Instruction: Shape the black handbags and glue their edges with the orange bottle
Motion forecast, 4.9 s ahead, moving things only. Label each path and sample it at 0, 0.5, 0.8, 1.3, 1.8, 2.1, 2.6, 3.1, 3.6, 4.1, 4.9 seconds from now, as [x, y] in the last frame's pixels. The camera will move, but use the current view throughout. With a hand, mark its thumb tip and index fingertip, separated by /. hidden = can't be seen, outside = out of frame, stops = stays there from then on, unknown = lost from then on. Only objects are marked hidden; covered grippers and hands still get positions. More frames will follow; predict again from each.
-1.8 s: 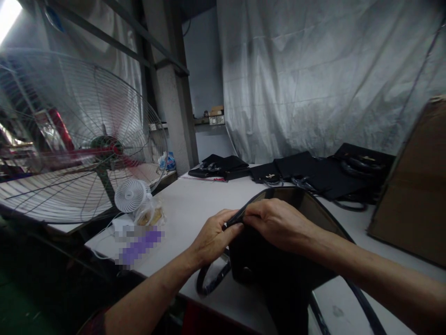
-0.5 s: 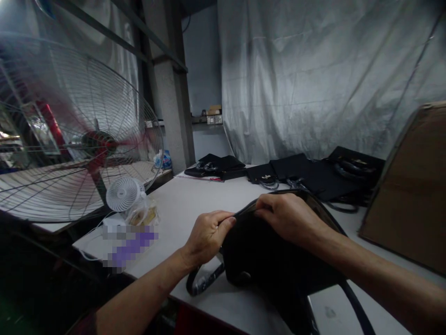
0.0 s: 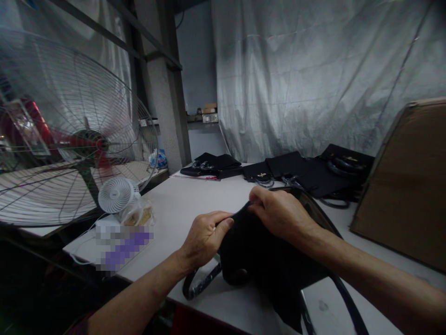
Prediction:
black handbag: [277, 258] [277, 264] [280, 262] [274, 275] [268, 274] [267, 274] [271, 271] [274, 272] [266, 273] [247, 251] [247, 239]
left hand: [233, 220]/[240, 218] [242, 223]/[242, 220] [230, 217]/[240, 219] [227, 221]/[237, 221] [228, 222]/[238, 225] [227, 223]/[234, 227] [251, 211]/[252, 212] [255, 214]/[265, 211] [263, 219]/[265, 214] [238, 194]/[236, 192] [230, 203]/[233, 188]
right hand: [253, 204]/[250, 200] [249, 209]/[252, 214] [265, 213]/[260, 205] [270, 208]/[267, 198] [268, 206]/[270, 210] [269, 207]/[271, 210] [272, 208]/[273, 207] [280, 207]/[286, 207] [278, 203]/[280, 205] [295, 205]/[296, 198] [278, 206]/[278, 202]

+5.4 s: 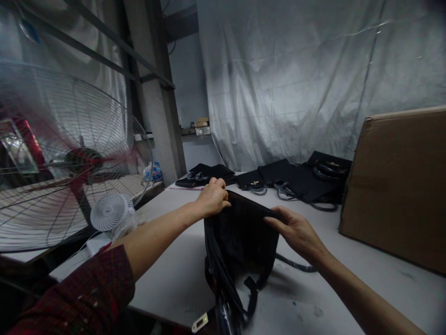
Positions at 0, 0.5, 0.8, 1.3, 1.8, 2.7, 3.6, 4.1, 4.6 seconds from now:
black handbag: [238, 249] [237, 248] [238, 247] [237, 247] [236, 249] [234, 250] [236, 253] [235, 253] [254, 254]
left hand: [230, 206]/[225, 204] [218, 200]/[218, 202] [216, 201]/[226, 198] [231, 200]/[228, 201] [229, 198]/[226, 199] [227, 198]/[224, 200] [224, 199]/[224, 201] [224, 199]/[223, 201] [225, 222]/[226, 201]
right hand: [267, 218]/[266, 218] [270, 213]/[265, 208] [269, 212]/[265, 209] [269, 212]/[265, 210] [266, 208]/[263, 207] [247, 202]/[248, 203] [238, 200]/[238, 200] [236, 199]/[235, 201] [254, 201]/[251, 206]

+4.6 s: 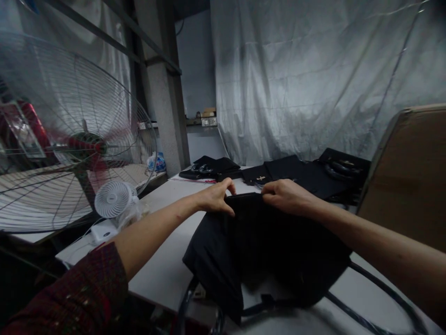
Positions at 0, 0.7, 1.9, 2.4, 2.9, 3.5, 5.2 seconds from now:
black handbag: [265, 253] [269, 252] [265, 255] [271, 257] [270, 259] [274, 260] [299, 243]
left hand: [234, 217]/[236, 195] [239, 201]/[240, 200] [240, 201]/[246, 196] [248, 201]/[249, 201] [247, 202]/[248, 201] [248, 201]/[249, 202] [223, 176]/[226, 188]
right hand: [266, 197]/[263, 202] [271, 197]/[266, 201] [251, 194]/[252, 197] [271, 187]/[266, 187] [259, 198]/[253, 196] [266, 204]/[256, 198] [281, 179]/[276, 180]

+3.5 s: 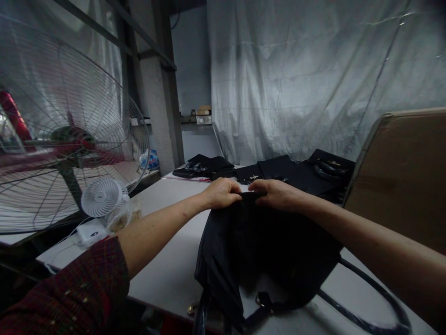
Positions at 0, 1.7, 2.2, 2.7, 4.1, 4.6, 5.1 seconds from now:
black handbag: [265, 256] [288, 239] [305, 226] [248, 216] [271, 265] [277, 272] [277, 265]
left hand: [241, 198]/[242, 199] [217, 174]/[220, 186] [230, 231]/[236, 222] [213, 200]/[213, 180] [233, 240]/[242, 222] [236, 247]/[246, 226] [236, 242]/[243, 232]
right hand: [258, 201]/[249, 195] [273, 177]/[268, 178] unknown

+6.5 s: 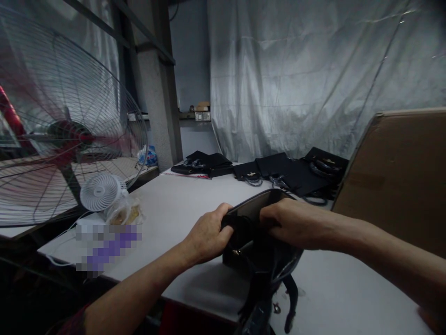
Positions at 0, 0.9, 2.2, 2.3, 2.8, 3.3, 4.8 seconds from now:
black handbag: [263, 249] [262, 245] [263, 243] [264, 244] [269, 245] [268, 244] [272, 245]
left hand: [230, 227]/[236, 217] [231, 224]/[235, 216] [240, 212]/[243, 217] [240, 212]/[242, 219] [237, 211]/[238, 221] [239, 213]/[239, 223] [254, 203]/[250, 207]
right hand: [280, 228]/[275, 233] [268, 223]/[283, 221] [262, 203]/[266, 209] [262, 201]/[267, 208] [273, 201]/[275, 207] [273, 196]/[267, 188] [278, 198]/[273, 192]

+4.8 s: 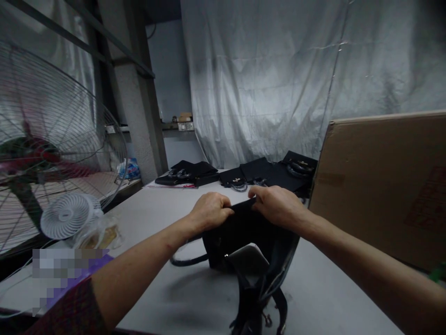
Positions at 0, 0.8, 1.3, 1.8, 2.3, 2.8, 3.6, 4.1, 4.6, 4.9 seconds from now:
black handbag: [252, 253] [250, 253] [251, 254] [251, 257] [247, 255] [245, 248] [246, 237] [247, 242] [246, 249] [244, 257]
left hand: [233, 211]/[230, 216] [231, 213]/[228, 217] [249, 209]/[245, 210] [242, 207]/[244, 210] [248, 208]/[250, 200] [243, 203]/[246, 201] [220, 199]/[237, 187] [231, 207]/[236, 202] [230, 204]/[230, 203] [229, 205]/[227, 204]
right hand: [255, 204]/[250, 198] [257, 200]/[253, 199] [257, 197]/[254, 202] [259, 200]/[257, 200] [257, 196]/[253, 196] [268, 197]/[267, 197] [264, 234]/[268, 211] [269, 226]/[264, 217] [276, 220]/[270, 215] [273, 216]/[270, 208]

